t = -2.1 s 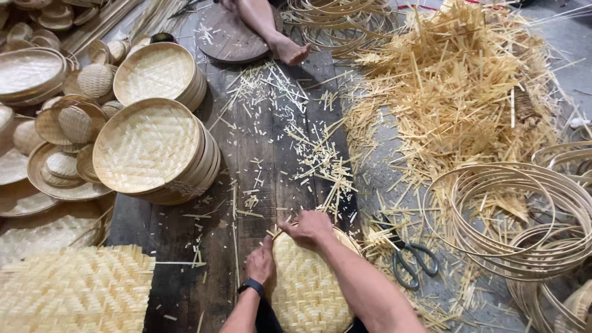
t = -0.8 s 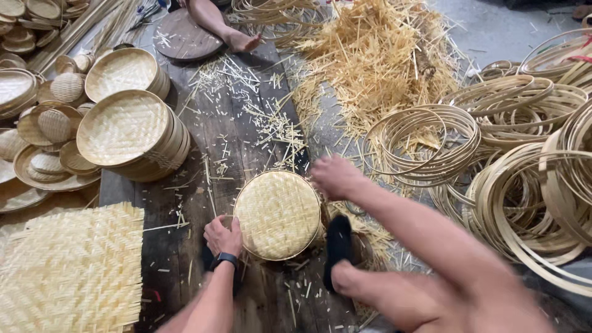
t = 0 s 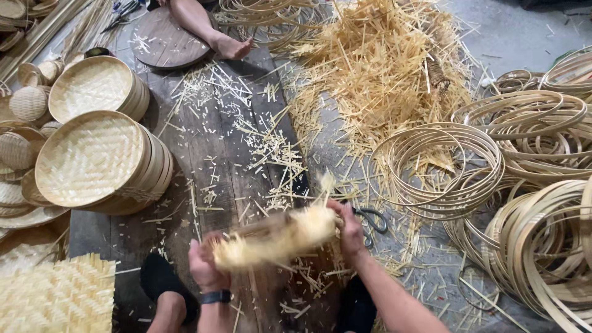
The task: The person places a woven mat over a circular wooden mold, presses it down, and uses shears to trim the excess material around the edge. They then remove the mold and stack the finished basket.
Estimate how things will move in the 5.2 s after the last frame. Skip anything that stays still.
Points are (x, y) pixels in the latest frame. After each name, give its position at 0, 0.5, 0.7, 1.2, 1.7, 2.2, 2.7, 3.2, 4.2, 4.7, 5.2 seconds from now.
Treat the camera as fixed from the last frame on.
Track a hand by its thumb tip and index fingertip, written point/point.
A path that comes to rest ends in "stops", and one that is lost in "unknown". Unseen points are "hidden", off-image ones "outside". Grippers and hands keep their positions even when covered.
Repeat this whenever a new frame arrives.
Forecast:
round woven bamboo basket: (276, 240) (284, 255) (286, 256) (285, 261) (283, 259) (287, 266) (287, 265) (284, 250) (287, 258) (286, 254) (287, 253)
circular wooden mold: (268, 227) (284, 253) (283, 253) (283, 257) (281, 254) (285, 262) (285, 264) (283, 248) (285, 256) stops
metal shears: (368, 218) (368, 218) (368, 218) (368, 218) (368, 218) (368, 218) (359, 224) (357, 242) (343, 238) (332, 233) (336, 231)
left hand: (197, 243)/(215, 238) (259, 252)/(237, 252) (280, 257)/(247, 254) (268, 265)/(248, 246) (267, 266)/(238, 245) (271, 273)/(246, 250) (311, 252)/(276, 231) (310, 250)/(290, 224) (306, 275)/(307, 239) (303, 277)/(310, 248) (321, 256)/(291, 234)
right hand: (344, 209)/(328, 216) (338, 217)/(328, 219) (320, 219)/(315, 232) (375, 180)/(381, 171) (293, 248)/(287, 218) (311, 243)/(309, 225) (367, 247)/(373, 230) (361, 258)/(372, 248) (344, 240)/(353, 226) (339, 234)/(348, 224) (349, 236)/(350, 223)

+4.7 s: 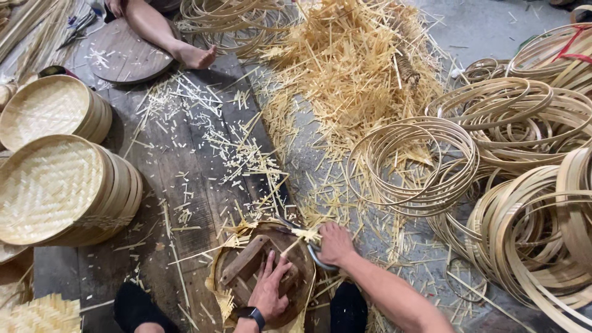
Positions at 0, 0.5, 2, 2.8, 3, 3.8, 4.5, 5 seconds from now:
round woven bamboo basket: (264, 276) (266, 273) (260, 270) (260, 267) (260, 264) (259, 268) (258, 270) (259, 282)
metal shears: (313, 246) (317, 243) (317, 241) (311, 239) (315, 233) (311, 243) (325, 256) (318, 252)
left hand: (284, 299)/(289, 266) (302, 273)/(269, 252) (273, 304)/(272, 266) (295, 270)/(264, 240) (291, 278)/(268, 242) (285, 298)/(280, 254) (270, 310)/(282, 275) (294, 287)/(258, 267)
right hand: (321, 246)/(329, 234) (331, 247)/(331, 232) (324, 239)/(327, 231) (320, 244)/(324, 224) (325, 248)/(331, 227) (321, 241)/(325, 235) (333, 244)/(334, 236) (336, 265)/(329, 242)

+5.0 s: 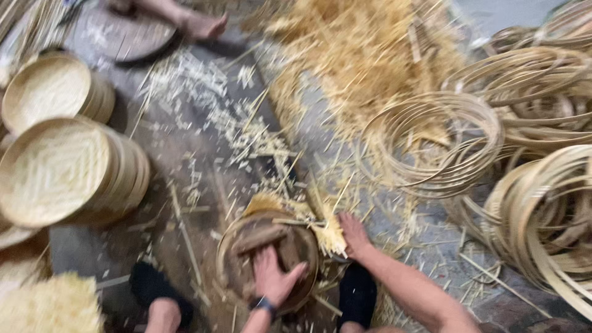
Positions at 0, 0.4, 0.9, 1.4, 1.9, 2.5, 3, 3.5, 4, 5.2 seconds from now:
round woven bamboo basket: (268, 261) (267, 265) (265, 269) (264, 269) (267, 270) (267, 272) (264, 275) (257, 274) (257, 274) (262, 277)
circular wooden mold: (268, 261) (267, 265) (265, 269) (264, 269) (267, 270) (267, 272) (265, 275) (257, 275) (257, 275) (263, 279)
metal shears: (328, 228) (322, 225) (320, 234) (325, 239) (318, 234) (317, 231) (310, 233) (342, 196) (359, 209) (359, 209)
bunch of woven bamboo trimmings: (326, 231) (326, 231) (326, 231) (326, 231) (326, 231) (326, 231) (326, 231) (312, 287) (315, 220) hidden
left hand: (303, 265)/(267, 245) (305, 270)/(276, 249) (306, 275)/(275, 253) (304, 291)/(279, 258) (298, 307)/(284, 266) (281, 319)/(288, 275) (270, 322)/(286, 286) (297, 330)/(282, 317) (302, 222)/(295, 218) (228, 250)/(222, 255)
right hand: (346, 241)/(339, 218) (353, 241)/(342, 223) (345, 245)/(340, 228) (333, 232)/(336, 223) (327, 231)/(331, 223) (331, 231)/(336, 230) (324, 230)/(328, 230) (345, 211)/(359, 207) (343, 245)/(350, 238) (309, 274)/(316, 270)

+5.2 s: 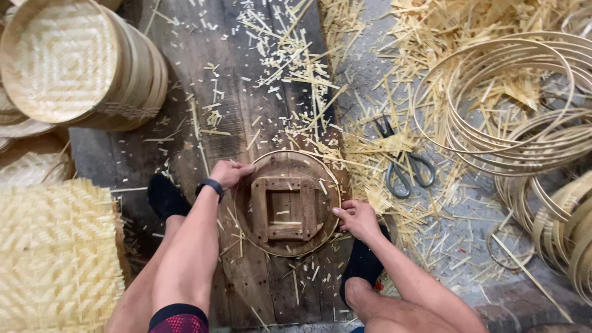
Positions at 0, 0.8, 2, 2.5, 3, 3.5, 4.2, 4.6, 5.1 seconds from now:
round woven bamboo basket: (288, 203) (298, 195) (303, 192) (296, 171) (280, 172) (280, 178) (12, 31) (38, 32) (40, 34)
circular wooden mold: (288, 204) (295, 189) (309, 169) (362, 202) (324, 164) stops
left hand: (257, 164)/(250, 167) (250, 198)/(250, 204) (277, 213)/(262, 197) (253, 181)/(254, 168) (215, 142)/(224, 150) (331, 218)/(331, 194) (93, 94)/(101, 77) (107, 90)/(111, 77) (115, 95)/(112, 78)
right hand: (335, 210)/(342, 207) (347, 194)/(350, 192) (325, 186)/(321, 165) (421, 197)/(380, 185) (368, 183)/(341, 184) (347, 212)/(348, 215) (353, 215)/(355, 218) stops

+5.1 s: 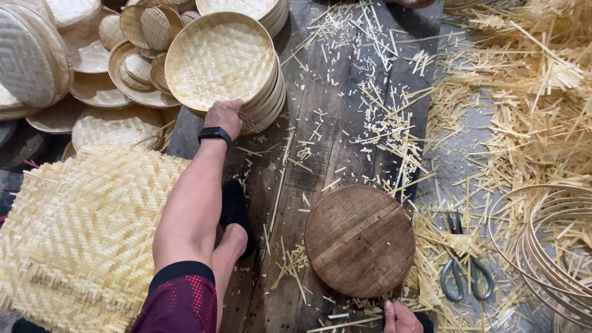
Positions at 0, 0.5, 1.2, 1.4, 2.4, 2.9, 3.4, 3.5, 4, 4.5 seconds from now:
round woven bamboo basket: (220, 62) (224, 74) stops
square woven bamboo mat: (83, 239) (83, 239) (293, 232) (376, 266) (184, 109) (117, 247) stops
square woven bamboo mat: hidden hidden hidden (390, 320) (353, 232) (354, 230) (351, 238) (349, 239) (394, 260) (365, 238)
left hand: (235, 117)/(240, 105) (199, 225)/(154, 190) (282, 290)/(288, 272) (357, 310)/(372, 305) (267, 258)/(269, 253) (209, 243)/(202, 222) (302, 230)/(291, 221) (301, 231)/(292, 225) (380, 304)/(381, 303) (324, 248)/(318, 247)
right hand: (390, 302)/(389, 310) (385, 299)/(386, 304) (396, 290)/(387, 292) (453, 292)/(421, 275) (392, 309)/(389, 302) (413, 262)/(427, 258) (392, 269)/(414, 254) (371, 268)/(390, 244) (353, 275)/(362, 245) (352, 271)/(362, 242)

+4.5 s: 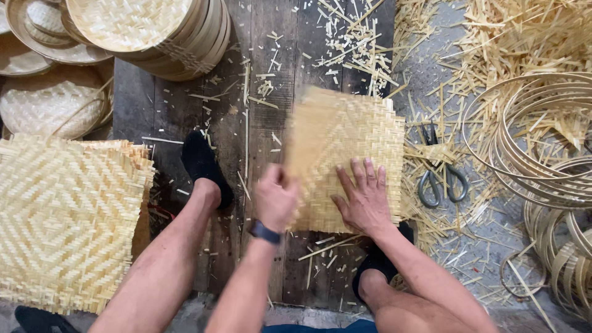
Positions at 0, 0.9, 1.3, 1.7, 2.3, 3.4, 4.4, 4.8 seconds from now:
square woven bamboo mat: (344, 162) (326, 163) (329, 162) (336, 158) stops
thin bamboo hoop: hidden (567, 135) outside (538, 143) (449, 315) (354, 205) (337, 161) (338, 161)
left hand: (298, 179)/(292, 179) (279, 166)/(272, 157) (282, 160)/(251, 140) (315, 118)/(327, 92) (342, 183)/(368, 195) (251, 116)/(272, 134) (280, 155)/(275, 144) (279, 159)/(273, 153)
right hand: (334, 197)/(340, 167) (394, 173)/(408, 154) (539, 182)/(531, 179) outside (395, 201)/(451, 175) (478, 149)/(471, 123) (391, 162)/(399, 147) (393, 160)/(401, 156)

